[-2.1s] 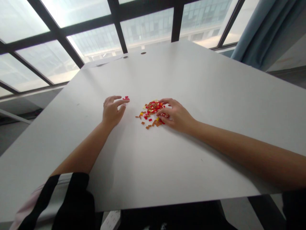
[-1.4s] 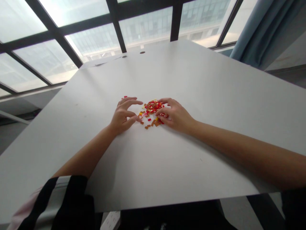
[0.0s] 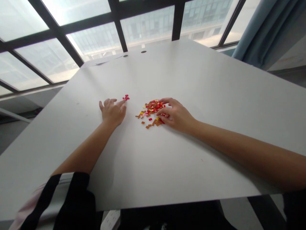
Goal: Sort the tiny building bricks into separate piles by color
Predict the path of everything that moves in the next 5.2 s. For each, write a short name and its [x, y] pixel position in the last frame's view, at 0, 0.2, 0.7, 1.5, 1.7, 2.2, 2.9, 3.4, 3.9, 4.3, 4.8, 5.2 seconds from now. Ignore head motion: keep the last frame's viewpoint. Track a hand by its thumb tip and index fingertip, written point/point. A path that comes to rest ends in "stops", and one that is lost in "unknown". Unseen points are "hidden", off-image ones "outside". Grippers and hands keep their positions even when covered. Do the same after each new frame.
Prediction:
tiny magenta brick: [150, 119] [150, 119] [150, 119] [153, 117] [148, 111] [125, 101] hidden hidden hidden hidden hidden hidden
left hand: [124, 104]/[126, 101] [122, 103]/[126, 101] [129, 105]/[131, 103] [149, 118]/[150, 117] [144, 111]/[145, 111] [123, 103]/[122, 102] [124, 101]/[124, 104] [134, 106]/[133, 109] [139, 109]/[137, 113] [140, 110]/[139, 113] stops
right hand: [160, 116]/[157, 116] [160, 116]/[157, 116] [157, 120]/[150, 118] [159, 118]/[153, 118] [160, 115]/[154, 111] [160, 114]/[156, 111] [160, 115]/[156, 112] [154, 112]/[152, 111] [152, 114]/[150, 111] [153, 113]/[153, 112] [153, 115]/[151, 114] [153, 117]/[150, 116]

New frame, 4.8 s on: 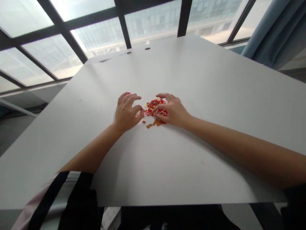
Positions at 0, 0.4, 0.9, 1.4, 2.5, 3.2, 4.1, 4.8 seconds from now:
tiny magenta brick: hidden hidden [153, 115] [152, 113] [127, 99] hidden hidden hidden
left hand: [142, 108]/[140, 112] [143, 109]/[142, 113] [142, 109]/[141, 112] [150, 113]/[150, 113] [125, 100]/[124, 99] [127, 102]/[128, 98] [145, 113]/[145, 112] [143, 114]/[147, 114]

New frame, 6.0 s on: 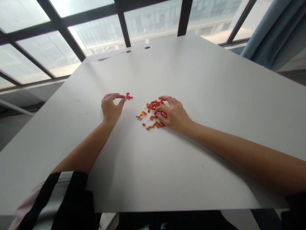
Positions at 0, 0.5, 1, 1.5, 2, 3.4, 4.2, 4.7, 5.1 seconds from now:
tiny magenta brick: hidden hidden [149, 111] [148, 112] [148, 111] [125, 100] hidden hidden hidden
left hand: [124, 97]/[125, 97] [122, 98]/[124, 101] [123, 99]/[124, 102] [142, 109]/[142, 109] [145, 112]/[143, 111] [120, 101]/[124, 101] [138, 108]/[141, 108] [144, 111]/[144, 111] [143, 113]/[144, 112]
right hand: [158, 114]/[155, 113] [158, 113]/[155, 114] [156, 113]/[152, 112] [154, 113]/[148, 109] [156, 111]/[150, 109] [159, 111]/[154, 108] [155, 110]/[151, 107] [159, 110]/[155, 107] [160, 110]/[155, 107]

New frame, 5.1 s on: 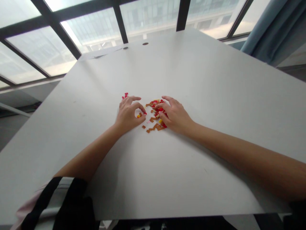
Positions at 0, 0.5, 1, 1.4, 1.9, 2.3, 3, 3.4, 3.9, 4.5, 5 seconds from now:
tiny magenta brick: [145, 114] [141, 105] [125, 102] hidden hidden hidden hidden hidden hidden hidden hidden
tiny magenta brick: hidden hidden hidden hidden hidden hidden [150, 113] [150, 114] [127, 100] [127, 100] hidden
left hand: [143, 114]/[143, 113] [137, 105]/[137, 104] [122, 100]/[120, 101] [122, 99]/[122, 101] [132, 103]/[132, 106] [138, 108]/[137, 111] [146, 113]/[147, 109] [147, 114]/[148, 113] [125, 100]/[126, 100] [117, 104]/[124, 101] [126, 104]/[131, 103]
right hand: [160, 111]/[155, 108] [159, 112]/[156, 108] [158, 112]/[156, 109] [161, 110]/[157, 106] [157, 111]/[153, 107] [158, 111]/[152, 108] [158, 113]/[151, 113] [161, 110]/[155, 110] [162, 111]/[156, 111] [165, 108]/[159, 109] [160, 113]/[153, 112]

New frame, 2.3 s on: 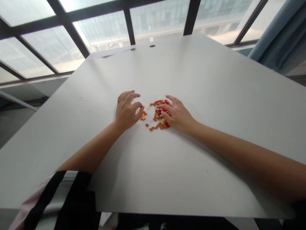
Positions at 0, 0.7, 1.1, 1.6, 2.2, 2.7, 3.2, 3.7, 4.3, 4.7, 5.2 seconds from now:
tiny magenta brick: hidden [153, 112] [153, 114] [132, 99] [131, 99] hidden hidden hidden hidden hidden hidden
tiny magenta brick: hidden hidden hidden hidden hidden [156, 112] [153, 112] [148, 106] [129, 103] [129, 100] hidden
left hand: [142, 107]/[141, 110] [149, 113]/[151, 108] [150, 114]/[151, 112] [130, 99]/[130, 99] [122, 102]/[128, 100] [131, 102]/[136, 102] [150, 114]/[151, 112] [146, 107]/[146, 106] [126, 98]/[127, 96] [126, 95]/[127, 100] [129, 97]/[129, 101]
right hand: [162, 112]/[156, 108] [161, 113]/[155, 113] [165, 110]/[159, 110] [165, 112]/[160, 111] [169, 109]/[162, 109] [163, 113]/[157, 112] [163, 112]/[157, 110] [164, 112]/[159, 111] [164, 112]/[159, 112] [169, 109]/[163, 110] [165, 114]/[162, 112]

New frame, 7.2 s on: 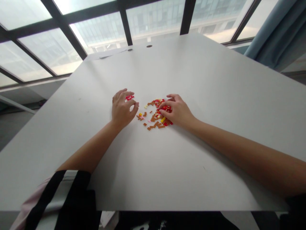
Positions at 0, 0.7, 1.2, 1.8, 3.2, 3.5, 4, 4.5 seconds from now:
tiny magenta brick: [158, 111] [154, 111] [141, 104] [129, 101] hidden hidden hidden hidden
tiny magenta brick: hidden hidden hidden hidden [157, 111] [155, 113] [154, 113] [147, 111]
left hand: [136, 103]/[136, 106] [151, 111]/[151, 110] [139, 104]/[139, 104] [123, 100]/[124, 98] [144, 109]/[144, 107] [151, 112]/[151, 112] [149, 112]/[150, 112] [145, 111]/[146, 109]
right hand: [160, 111]/[159, 110] [157, 110]/[157, 111] [159, 112]/[157, 112] [160, 115]/[158, 116] [158, 112]/[157, 112] [157, 113]/[155, 113] [158, 112]/[156, 113] [161, 112]/[159, 112]

